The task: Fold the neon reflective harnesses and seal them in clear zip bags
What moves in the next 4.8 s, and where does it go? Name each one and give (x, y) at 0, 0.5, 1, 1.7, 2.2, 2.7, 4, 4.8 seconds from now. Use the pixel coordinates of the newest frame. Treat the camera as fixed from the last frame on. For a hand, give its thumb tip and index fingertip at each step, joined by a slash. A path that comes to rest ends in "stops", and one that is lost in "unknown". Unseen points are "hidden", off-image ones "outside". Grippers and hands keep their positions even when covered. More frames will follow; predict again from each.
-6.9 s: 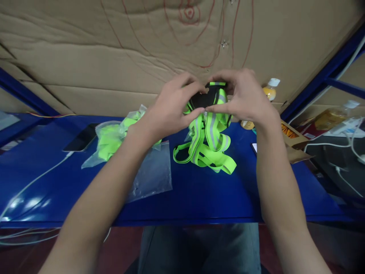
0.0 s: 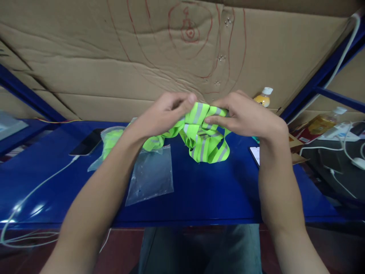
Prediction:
neon reflective harness: (202, 129) (197, 114) (202, 114) (202, 119) (184, 120) (201, 147) (194, 143) (194, 152)
left hand: (206, 100)/(197, 118) (201, 116)/(193, 98) (198, 91)/(196, 112) (205, 117)/(204, 107) unknown
right hand: (200, 122)/(216, 126) (201, 119)/(199, 108) (216, 107)/(203, 108) (202, 127)/(215, 123) (203, 118)/(182, 107) (201, 157)/(198, 143) (209, 135)/(207, 129) (194, 152)/(197, 137)

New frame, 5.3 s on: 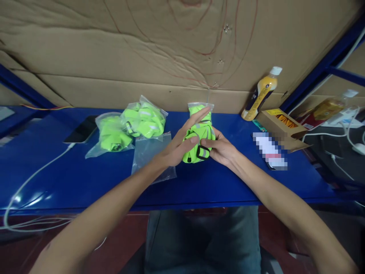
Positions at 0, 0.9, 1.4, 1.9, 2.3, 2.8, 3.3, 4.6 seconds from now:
neon reflective harness: (198, 143) (197, 131) (202, 139) (216, 123) (217, 122) (218, 122) (227, 112) (208, 166)
clear zip bag: (152, 155) (152, 155) (152, 155) (152, 155) (158, 163) (156, 165) (158, 101) (185, 129)
left hand: (201, 138)/(214, 112) (207, 133)/(207, 114) (211, 147)/(217, 121) (181, 120)/(164, 132) (185, 148)/(185, 146) (169, 136)/(170, 137) (172, 131)/(171, 129) (186, 146)/(191, 148)
right hand: (198, 145)/(196, 126) (200, 135)/(202, 121) (201, 154)/(200, 132) (211, 127)/(214, 118) (211, 127)/(217, 116) (213, 127)/(218, 114) (224, 116)/(230, 107) (216, 178)/(200, 160)

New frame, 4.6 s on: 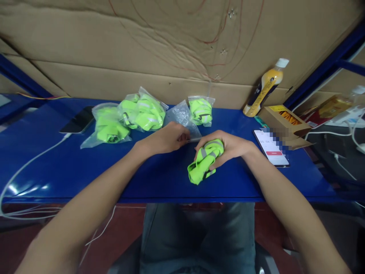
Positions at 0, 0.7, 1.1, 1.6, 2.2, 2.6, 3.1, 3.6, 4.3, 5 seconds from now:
neon reflective harness: (205, 160) (195, 164) (197, 159) (210, 136) (224, 131) (221, 118) (212, 125) (208, 131) (203, 131) (201, 134)
clear zip bag: (182, 122) (184, 129) (190, 124) (186, 126) (194, 137) (189, 116) (173, 118) (176, 122) (174, 128) (177, 129)
left hand: (184, 140)/(190, 143) (190, 131)/(187, 133) (189, 129)/(190, 132) (199, 126)/(197, 132) (196, 151)/(209, 116) (196, 129)/(188, 94) (201, 136)/(198, 110) (199, 135)/(196, 116) (195, 139)/(196, 124) (199, 142)/(200, 123)
right hand: (213, 173)/(198, 154) (199, 177)/(187, 161) (197, 174)/(187, 155) (213, 145)/(205, 126) (229, 134)/(207, 121) (218, 119)/(218, 113) (206, 128)/(208, 120) (200, 134)/(204, 127) (197, 140)/(199, 127) (190, 136)/(195, 132)

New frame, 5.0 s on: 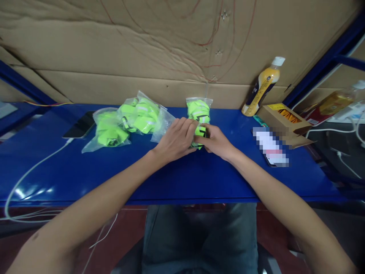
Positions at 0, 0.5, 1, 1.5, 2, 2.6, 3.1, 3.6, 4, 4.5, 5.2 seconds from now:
neon reflective harness: (199, 135) (193, 132) (164, 135) (175, 130) (189, 138) (190, 137) (193, 140) (192, 143) (191, 145) stops
clear zip bag: (174, 131) (177, 131) (172, 135) (178, 129) (188, 135) (189, 135) (192, 137) (191, 140) (191, 142) stops
left hand: (198, 143)/(198, 124) (195, 139)/(190, 119) (201, 145)/(203, 119) (188, 132)/(176, 126) (190, 110)/(188, 115) (185, 106)/(186, 116) (192, 113)/(191, 116) (193, 113)/(192, 119) (194, 115)/(192, 117) (191, 114)/(189, 121) (190, 114)/(189, 121)
right hand: (187, 138)/(193, 133) (190, 134)/(196, 136) (196, 144)/(194, 146) (196, 124)/(196, 118) (203, 116)/(202, 120) (209, 109)/(209, 120) (205, 113)/(207, 120) (198, 121)/(203, 119) (196, 119)/(199, 120) (193, 125)/(198, 124) (190, 122)/(196, 120)

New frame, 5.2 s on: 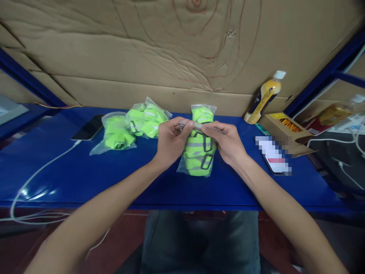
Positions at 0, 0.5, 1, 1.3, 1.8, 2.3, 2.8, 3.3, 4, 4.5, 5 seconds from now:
neon reflective harness: (198, 153) (197, 155) (194, 150) (199, 149) (197, 137) (229, 120) (227, 117) stops
clear zip bag: (198, 150) (197, 152) (193, 146) (199, 146) (195, 134) (229, 120) (228, 117) stops
bagged neon harness: (153, 119) (153, 119) (153, 119) (153, 119) (153, 119) (153, 119) (153, 119) (153, 119) (178, 118) stops
bagged neon harness: (136, 120) (136, 120) (136, 120) (136, 120) (136, 120) (136, 120) (136, 120) (136, 120) (136, 120) (147, 117) (160, 120)
left hand: (198, 122)/(196, 128) (202, 124)/(195, 128) (195, 120)/(190, 124) (199, 121)/(198, 128) (198, 123)/(190, 127) (204, 131)/(204, 116) (213, 127)/(212, 115) (196, 115)/(190, 100) (194, 114)/(192, 109) (158, 123)/(154, 110) (143, 116)/(130, 103)
right hand: (198, 130)/(203, 127) (200, 129)/(202, 129) (203, 126)/(202, 132) (213, 120)/(212, 136) (193, 145)/(201, 133) (228, 120)/(238, 112) (218, 127)/(221, 115) (219, 122)/(223, 110) stops

